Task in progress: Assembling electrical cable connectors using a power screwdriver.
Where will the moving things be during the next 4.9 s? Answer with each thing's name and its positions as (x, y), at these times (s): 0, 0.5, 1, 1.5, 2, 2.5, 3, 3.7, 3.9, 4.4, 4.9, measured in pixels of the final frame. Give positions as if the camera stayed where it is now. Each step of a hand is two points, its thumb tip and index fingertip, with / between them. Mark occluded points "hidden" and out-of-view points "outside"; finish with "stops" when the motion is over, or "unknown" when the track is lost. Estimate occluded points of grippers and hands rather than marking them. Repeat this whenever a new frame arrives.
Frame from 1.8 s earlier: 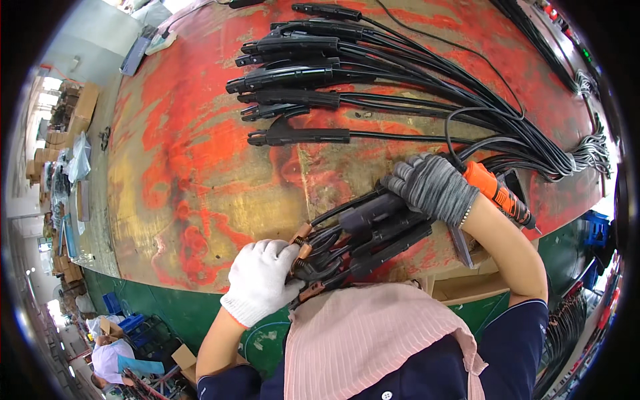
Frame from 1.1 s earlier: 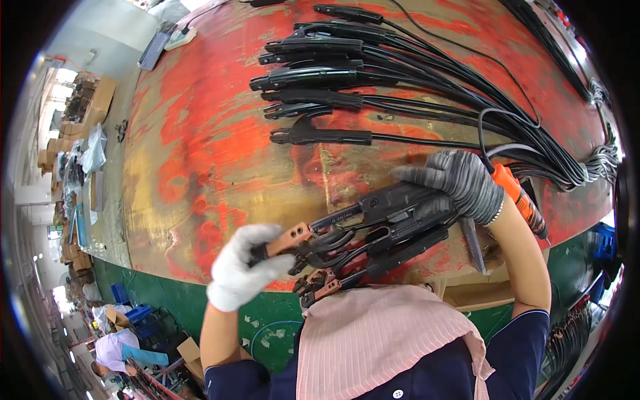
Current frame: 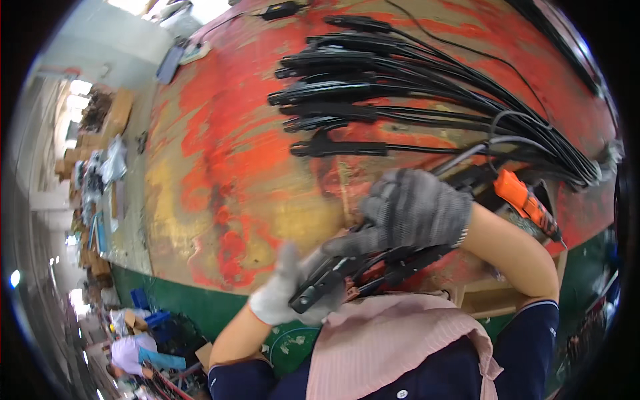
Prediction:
orange power screwdriver: (525, 203) (525, 200) (614, 205) (587, 229) (589, 235) (557, 223) (535, 207) (536, 254) (539, 259) (597, 242) (531, 190)
black electrode holder with cable: (338, 268) (389, 212) (391, 208) (391, 210) (394, 211) (397, 216) (401, 215) (402, 217) (405, 216) (341, 165) (329, 132)
left hand: (284, 243)/(347, 240) (366, 222)/(385, 247) (372, 218)/(390, 223) (374, 217)/(386, 250) (381, 219)/(394, 231) (373, 216)/(401, 252) (383, 223)/(398, 241) (392, 226)/(396, 233) (393, 224)/(399, 233) (340, 192)/(336, 165) (323, 168)/(320, 142)
right hand: (370, 235)/(334, 248) (523, 215)/(532, 192) unknown

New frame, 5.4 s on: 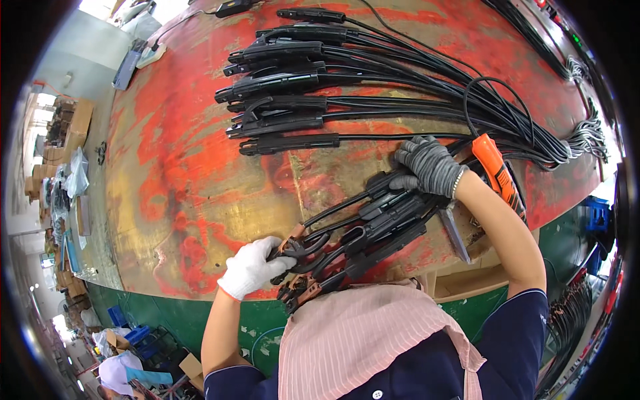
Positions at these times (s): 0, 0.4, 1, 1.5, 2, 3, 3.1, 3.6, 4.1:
orange power screwdriver: (498, 174) (498, 174) (498, 174) (498, 174) (556, 176) (559, 206) (562, 210) (563, 218) (516, 227)
black electrode holder with cable: (372, 190) (325, 204) (289, 242) (333, 218) (327, 201) (331, 202) (332, 203) (343, 204) (349, 205)
left hand: (291, 264)/(278, 247) (265, 256)/(253, 213) (286, 279)/(268, 210) (316, 246)/(324, 223) (309, 212)/(335, 230) (309, 219)/(336, 245) (311, 221)/(337, 247) (327, 221)/(354, 245) (332, 216)/(357, 237)
right hand: (396, 181)/(400, 160) (363, 211)/(350, 178) (314, 235)/(282, 214) (435, 184)/(432, 147) (541, 184)/(543, 156) (542, 192)/(561, 179) (551, 196)/(568, 184) (578, 213)/(576, 201) (532, 228)/(547, 154)

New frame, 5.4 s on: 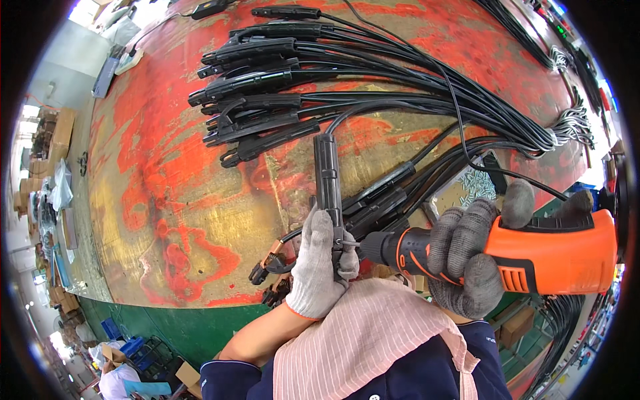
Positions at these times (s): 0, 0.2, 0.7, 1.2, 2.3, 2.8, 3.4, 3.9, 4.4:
orange power screwdriver: (495, 252) (494, 252) (514, 232) (472, 170) (481, 169) stops
black electrode holder with cable: (329, 200) (329, 200) (326, 205) (249, 107) (252, 128) stops
black electrode holder with cable: hidden hidden hidden (352, 226) (349, 256) (345, 202) (276, 232) (255, 258) (301, 198)
left hand: (316, 216)/(332, 218) (316, 215)/(333, 221) (315, 218)/(326, 223) (233, 123)/(232, 92) (320, 300)/(316, 279) (207, 231)/(257, 182) (228, 273)/(210, 239) (248, 290)/(203, 225) (271, 217)/(308, 242)
right hand: (475, 263)/(515, 180) (470, 261)/(511, 168) (502, 261)/(526, 161) (472, 189)/(476, 149) (388, 247)/(376, 212) (382, 218)/(373, 170) (318, 235)/(288, 195) (283, 246)/(245, 232) (362, 197)/(344, 179)

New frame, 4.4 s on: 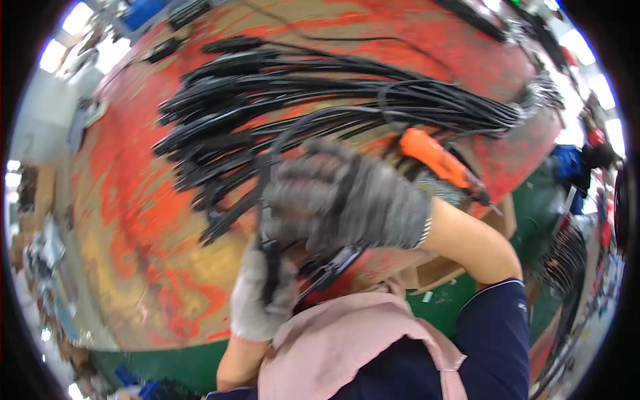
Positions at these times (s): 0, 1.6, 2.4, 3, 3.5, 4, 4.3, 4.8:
orange power screwdriver: (443, 165) (515, 175) (471, 200) (420, 213) (415, 271) (412, 257) (518, 257) (428, 165)
black electrode holder with cable: (268, 230) (272, 231) (299, 232) (300, 231) (303, 231) (302, 228) (279, 220) (215, 177)
left hand: (241, 254)/(280, 270) (260, 251)/(284, 269) (282, 243)/(316, 266) (281, 243)/(317, 266) (293, 243)/(315, 254) (291, 241)/(314, 255) (274, 245)/(287, 250) (205, 203)/(191, 174)
right hand: (317, 223)/(297, 210) (502, 163)/(513, 144) (501, 181)/(493, 147) (433, 201)/(432, 159) (387, 272)/(439, 209) (379, 236)/(408, 213) (518, 244)/(512, 206) (441, 183)/(435, 147)

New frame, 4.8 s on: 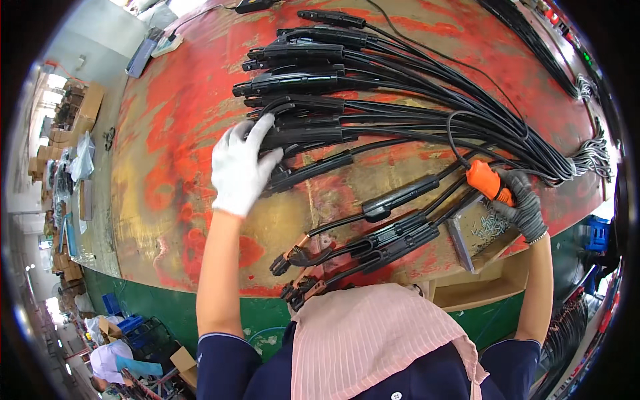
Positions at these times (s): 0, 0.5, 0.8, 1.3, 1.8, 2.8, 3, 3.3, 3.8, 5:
orange power screwdriver: (492, 186) (499, 190) (499, 190) (499, 190) (499, 190) (589, 193) (584, 217) (571, 212) (570, 213) (465, 212)
black electrode holder with cable: (375, 208) (374, 206) (360, 206) (299, 254) (301, 260) (315, 205) (326, 212) (328, 211) (331, 211) (342, 217)
left hand: (275, 155)/(271, 123) (288, 267)/(281, 249) (270, 270)/(266, 245) (270, 283)/(257, 230) (239, 244)/(305, 243) (291, 216)/(312, 242) (303, 222)/(323, 253) (309, 221)/(328, 251) (312, 224)/(330, 250) (321, 221)/(352, 254)
right hand: (495, 207)/(500, 173) (416, 196)/(403, 184) (415, 201)/(404, 177) (337, 261)/(303, 220) (317, 242)/(305, 231) (576, 206)/(569, 170) (571, 223)/(577, 184) (546, 197)/(561, 181) (550, 201)/(564, 187) (464, 206)/(475, 166)

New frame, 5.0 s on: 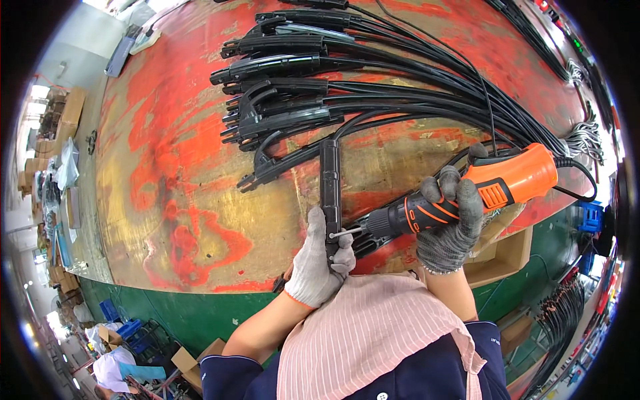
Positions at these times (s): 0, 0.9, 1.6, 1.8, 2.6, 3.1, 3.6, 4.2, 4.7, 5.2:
orange power screwdriver: (468, 195) (471, 242) (518, 241) (584, 202) (500, 174) (500, 174) (500, 174) (500, 174) (496, 164) (583, 179)
black electrode holder with cable: (331, 203) (334, 202) (325, 203) (282, 172) (263, 101) stops
black electrode holder with cable: (360, 224) (360, 224) (360, 224) (360, 224) (354, 229) (326, 190) (296, 223) (287, 235) (315, 191) (317, 193)
left hand: (309, 209)/(343, 243) (321, 214)/(337, 217) (315, 217)/(331, 226) (279, 202)/(266, 159) (290, 285)/(282, 266) (253, 256)/(239, 223) (246, 268)/(235, 203) (218, 211)/(288, 205) (296, 210)/(315, 211) (301, 206)/(330, 212)
right hand: (463, 187)/(473, 145) (401, 251)/(433, 217) (456, 242)/(463, 200) (564, 223)/(565, 177) (406, 216)/(398, 198) (385, 197)/(378, 165) (339, 229)/(300, 189) (317, 203)/(286, 194) (489, 176)/(496, 148) (588, 182)/(575, 147)

